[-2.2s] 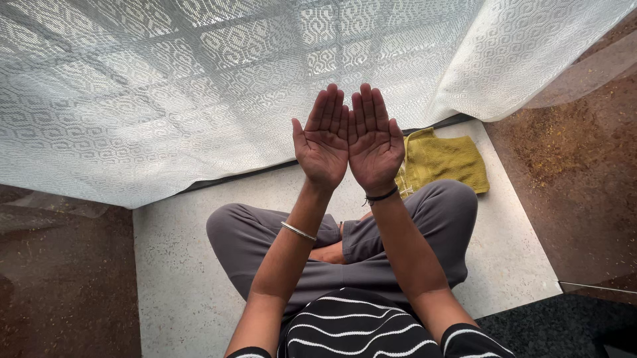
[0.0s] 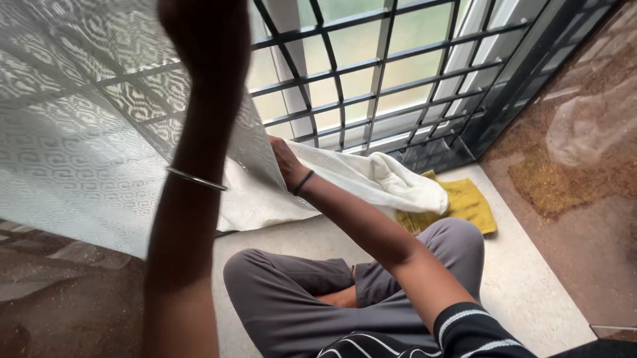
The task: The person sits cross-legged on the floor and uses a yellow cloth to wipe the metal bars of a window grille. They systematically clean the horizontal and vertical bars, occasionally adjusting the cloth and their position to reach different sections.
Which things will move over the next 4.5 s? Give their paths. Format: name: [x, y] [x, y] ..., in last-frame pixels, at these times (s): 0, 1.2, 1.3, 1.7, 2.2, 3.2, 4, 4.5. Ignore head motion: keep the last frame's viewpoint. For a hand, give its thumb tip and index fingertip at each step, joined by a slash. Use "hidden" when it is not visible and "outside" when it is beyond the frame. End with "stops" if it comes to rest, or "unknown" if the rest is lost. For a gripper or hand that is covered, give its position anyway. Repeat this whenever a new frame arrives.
yellow cloth: [461, 206] [461, 206] [461, 206] [461, 206] [421, 191] [461, 187] [344, 37] [344, 47]
white lace curtain: [139, 149] [130, 259] [135, 272] [117, 305] [132, 292] outside stops
left hand: [214, 7]/outside [170, 288]/[184, 268] [145, 287]/[140, 280] [156, 330]/[141, 325] [193, 303]/[192, 277] [339, 241]/[338, 234] [271, 29]/[240, 13] [261, 24]/[239, 33]
right hand: [246, 149]/[241, 139] [402, 180]/[395, 172] [431, 183]/[427, 176] [415, 224]/[412, 205] [410, 226]/[416, 213] [475, 151]/[455, 144] [348, 15]/[351, 10] [336, 66]/[345, 44]

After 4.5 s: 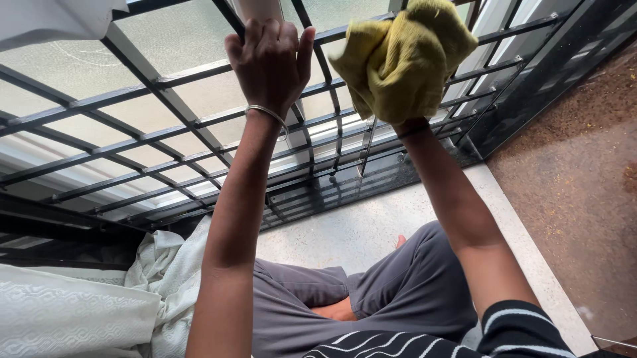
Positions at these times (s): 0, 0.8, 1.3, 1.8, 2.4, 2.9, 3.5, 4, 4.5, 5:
yellow cloth: [403, 62] [347, 64] [260, 107] [226, 118] [236, 142] [235, 132] [240, 131] [241, 146] [267, 156] [273, 158]
left hand: [312, 31]/[285, 38] [282, 52]/[276, 44] [164, 86]/[136, 67] [189, 93]/[162, 83] [180, 108]/[145, 57] [166, 112]/[154, 59] [180, 124]/[143, 56] [188, 113]/[153, 47] [205, 116]/[166, 67] [201, 105]/[181, 68]
right hand: [375, 66]/[388, 42] [325, 85]/[347, 49] [249, 104]/[247, 58] [227, 128]/[216, 89] [217, 132]/[211, 103] [216, 140]/[214, 118] [228, 130]/[230, 110] [252, 158]/[244, 130] [256, 154]/[254, 142] [251, 157]/[246, 144]

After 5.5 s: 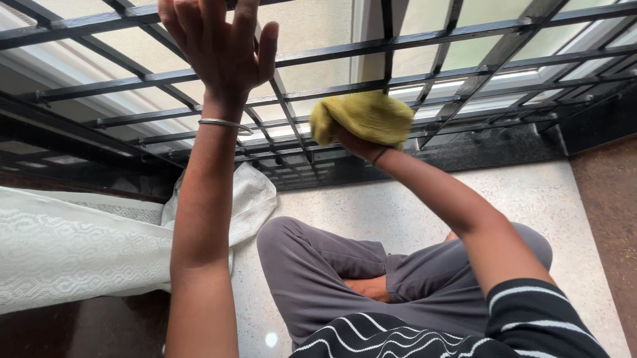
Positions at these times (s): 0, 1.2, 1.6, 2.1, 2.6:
yellow cloth: [362, 118] [391, 131] [449, 111] [439, 96] [440, 95]
left hand: [272, 25]/outside [269, 22]/outside [265, 19]/outside [266, 16]/outside [266, 9]/outside
right hand: [317, 123]/[314, 105] [364, 138]/[375, 118] [426, 106]/[447, 86] [412, 100]/[459, 67] [413, 95]/[447, 55]

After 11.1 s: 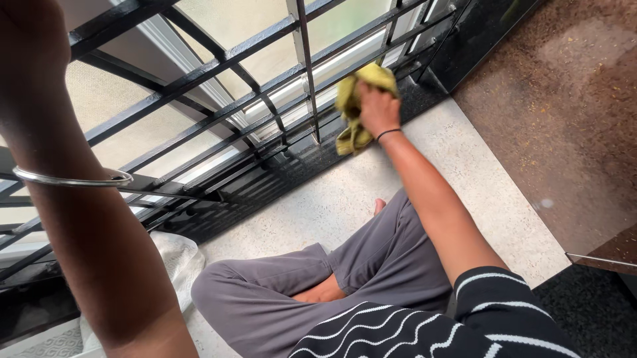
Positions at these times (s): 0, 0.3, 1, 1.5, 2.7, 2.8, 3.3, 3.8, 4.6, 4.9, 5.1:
yellow cloth: [361, 104] [343, 118] [350, 123] [357, 108] [310, 160] [303, 159] [279, 168] [279, 168] [227, 232] [170, 231] [187, 208]
right hand: [359, 111]/[360, 100] [334, 134]/[335, 112] [349, 126]/[344, 114] [352, 113]/[350, 104] [291, 177]/[291, 174] [281, 185]/[282, 179] [260, 193]/[260, 191] [275, 186]/[273, 180] [270, 262]/[253, 245] [258, 157]/[257, 148] [268, 43]/[272, 21]

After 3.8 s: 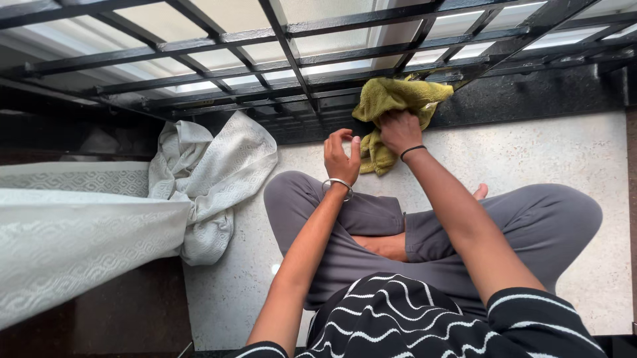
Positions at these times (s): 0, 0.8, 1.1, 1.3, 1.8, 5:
yellow cloth: [395, 109] [327, 151] [279, 124] [305, 108] [292, 100] [232, 136]
left hand: [357, 140]/[350, 134] [334, 148]/[328, 139] [321, 126]/[314, 116] [326, 106]/[320, 95] [324, 100]/[317, 86] [262, 118]/[251, 111]
right hand: [380, 126]/[380, 119] [375, 205]/[370, 181] [468, 94]/[470, 81] outside outside unknown

